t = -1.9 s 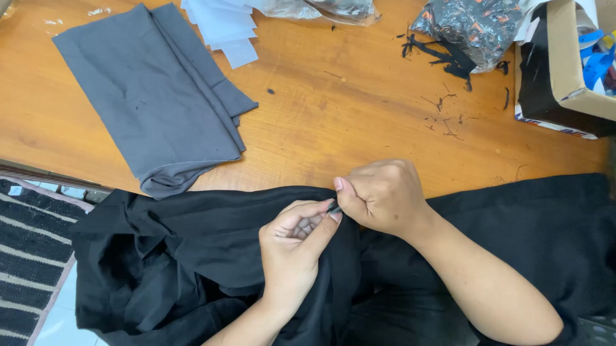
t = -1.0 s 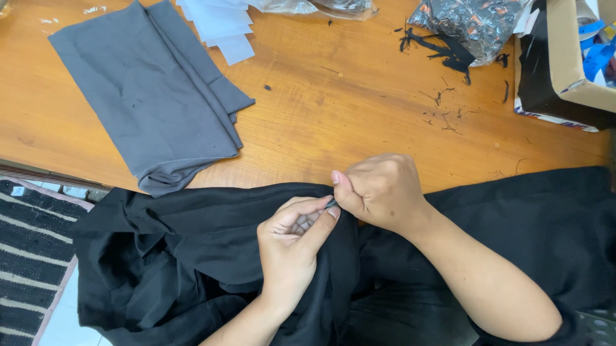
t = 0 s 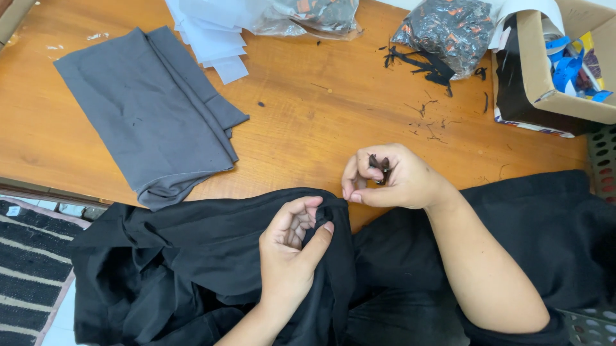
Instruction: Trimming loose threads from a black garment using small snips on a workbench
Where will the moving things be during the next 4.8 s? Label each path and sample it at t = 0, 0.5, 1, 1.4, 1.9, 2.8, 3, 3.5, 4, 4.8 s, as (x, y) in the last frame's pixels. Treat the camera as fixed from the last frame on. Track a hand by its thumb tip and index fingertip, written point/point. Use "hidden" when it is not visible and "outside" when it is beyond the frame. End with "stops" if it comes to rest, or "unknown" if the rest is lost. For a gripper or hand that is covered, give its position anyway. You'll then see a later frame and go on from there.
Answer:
black trousers: (337, 258) (338, 253) (305, 278) (297, 288) (302, 305) (295, 326) (294, 318) (289, 329) (284, 341) (290, 340)
small black thread snips: (381, 166) (373, 181) (395, 153) (387, 301) outside outside outside outside outside outside
left hand: (329, 225)/(321, 201) (316, 229)/(322, 217) (259, 288)/(242, 284) (284, 337)/(265, 289) outside outside outside outside outside outside
right hand: (351, 197)/(385, 178) (344, 214)/(381, 190) (362, 142)/(395, 163) (340, 289)/(384, 313) outside outside (362, 333)/outside (316, 337)/outside outside outside

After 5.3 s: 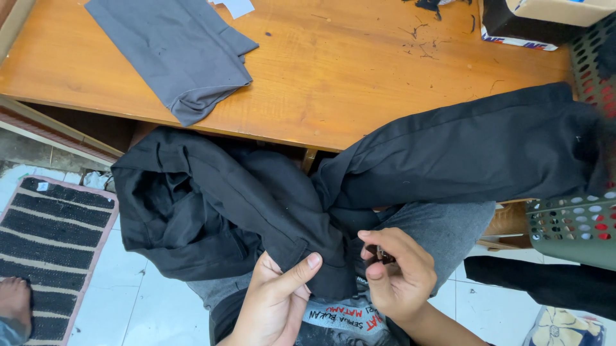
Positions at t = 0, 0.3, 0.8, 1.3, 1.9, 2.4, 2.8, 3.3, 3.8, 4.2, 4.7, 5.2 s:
small black thread snips: (380, 255) (364, 278) (418, 248) (370, 286) (400, 250) (384, 270) (331, 276) (345, 277) (338, 272) (333, 323) (371, 283) (356, 269)
left hand: (321, 256)/(320, 253) (324, 257)/(322, 236) (321, 255)/(317, 241) (327, 261)/(328, 259) (317, 268)/(315, 238) (317, 253)/(307, 230) (252, 220)/(252, 208) (272, 228)/(271, 239) (273, 221)/(282, 220) (279, 211)/(283, 194) (262, 250)/(304, 227) (248, 251)/(305, 224)
right hand: (372, 268)/(362, 236) (343, 251)/(342, 249) (403, 236)/(378, 247) (347, 251)/(344, 250) (379, 233)/(375, 247) (338, 270)/(346, 252) (324, 259)/(325, 246) (340, 240)/(340, 256) (330, 246)/(330, 242) (318, 284)/(329, 288) (357, 273)/(351, 242) (336, 273)/(334, 218)

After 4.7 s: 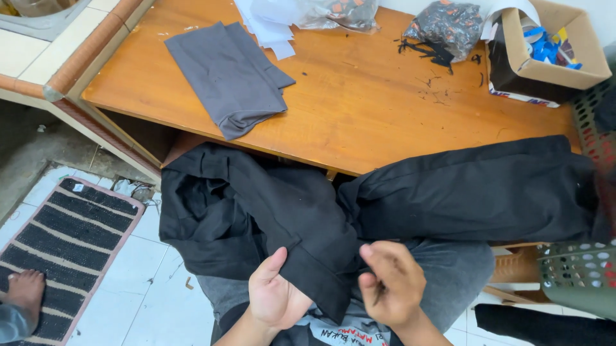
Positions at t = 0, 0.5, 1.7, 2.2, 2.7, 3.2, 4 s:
small black thread snips: (379, 286) (367, 273) (317, 267) (378, 268) (357, 208) (356, 262) (394, 236)
left hand: (282, 250)/(321, 235) (271, 249)/(322, 231) (251, 210)/(298, 195) (242, 215)/(281, 197) (255, 224)/(301, 214) (219, 229)/(273, 200) (360, 293)/(340, 234)
right hand: (368, 276)/(364, 249) (349, 273)/(350, 226) (327, 253)/(288, 233) (354, 251)/(349, 254) (332, 198)/(329, 199) (319, 290)/(335, 240) (364, 230)/(369, 240)

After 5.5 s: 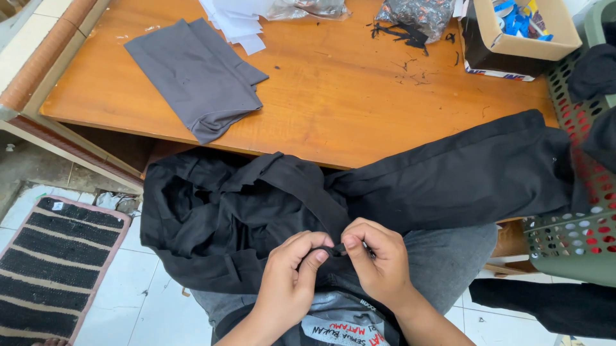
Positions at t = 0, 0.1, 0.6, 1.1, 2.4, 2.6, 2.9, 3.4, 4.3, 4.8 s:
small black thread snips: (370, 250) (369, 250) (381, 255) (355, 251) (433, 191) (390, 175) (385, 247) (382, 259) (379, 281) (371, 293)
left hand: (323, 249)/(334, 248) (323, 249)/(332, 248) (329, 249)/(334, 247) (332, 249)/(335, 248) (331, 246)/(332, 245) (333, 238)/(336, 237) (318, 232)/(308, 234) (345, 258)/(320, 246) (322, 242)/(333, 243) (318, 242)/(321, 255)
right hand: (348, 235)/(348, 253) (345, 237)/(345, 251) (400, 269)/(371, 240) (356, 256)/(349, 244) (448, 173)/(422, 204) (369, 173)/(389, 186) (349, 251)/(383, 250) (351, 240)/(375, 264) (334, 262)/(368, 282) (322, 271)/(361, 289)

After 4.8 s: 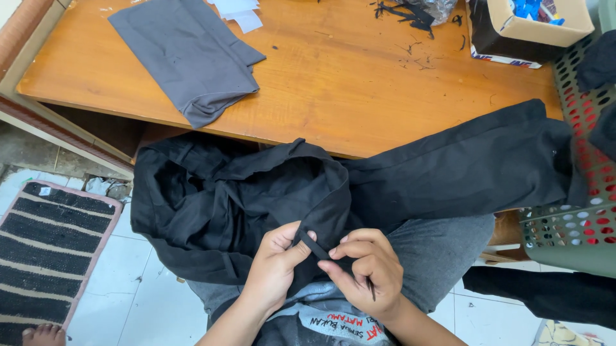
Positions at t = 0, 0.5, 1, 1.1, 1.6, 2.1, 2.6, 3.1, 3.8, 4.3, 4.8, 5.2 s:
small black thread snips: (371, 284) (371, 272) (375, 283) (375, 289) (359, 278) (379, 254) (351, 258) (349, 257) (377, 258) (408, 263) (345, 267) (340, 275)
left hand: (316, 232)/(318, 245) (315, 248)/(323, 258) (332, 252)/(333, 264) (335, 255)/(327, 273) (339, 256)/(330, 272) (334, 256)/(340, 252) (332, 257)/(330, 240) (330, 257)/(322, 236) (328, 253)/(324, 234) (325, 245)/(323, 244) (311, 236)/(325, 222) (304, 235)/(318, 226)
right hand: (320, 263)/(360, 281) (324, 255)/(364, 271) (335, 259)/(365, 278) (338, 261)/(364, 281) (357, 249)/(356, 269) (386, 255)/(368, 254) (349, 265)/(351, 246) (348, 261)/(350, 248) (367, 260)/(364, 241) (394, 241)/(397, 232) (338, 257)/(325, 237) (326, 267)/(319, 238)

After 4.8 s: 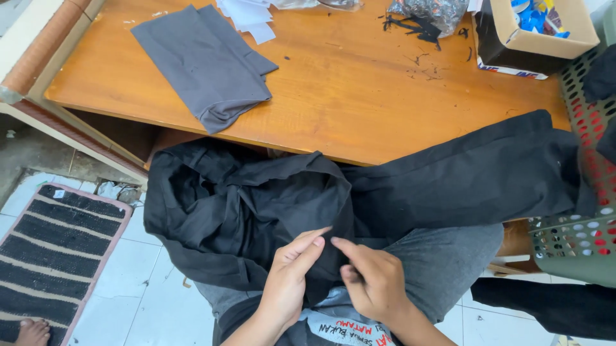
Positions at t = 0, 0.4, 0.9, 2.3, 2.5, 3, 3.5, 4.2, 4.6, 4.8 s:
black trousers: (337, 200) (334, 205) (337, 204) (342, 200) (344, 200) (357, 201) (362, 185) (362, 199) (365, 203) (364, 204)
small black thread snips: (354, 272) (349, 280) (363, 275) (383, 250) (369, 261) (434, 213) (490, 152) (433, 204) (388, 237) (397, 221)
left hand: (322, 240)/(334, 227) (314, 240)/(328, 231) (309, 236)/(315, 227) (312, 240)/(312, 231) (312, 246)/(323, 229) (328, 242)/(324, 223) (278, 195)/(268, 232) (354, 237)/(340, 234) (351, 210)/(335, 234) (348, 212)/(331, 240)
right hand: (347, 262)/(334, 242) (336, 271)/(329, 243) (345, 263)/(343, 238) (365, 236)/(353, 249) (332, 284)/(347, 246) (417, 199)/(413, 209) (475, 131)/(465, 151) (407, 173)/(411, 180) (362, 227)/(359, 222) (376, 212)/(377, 235)

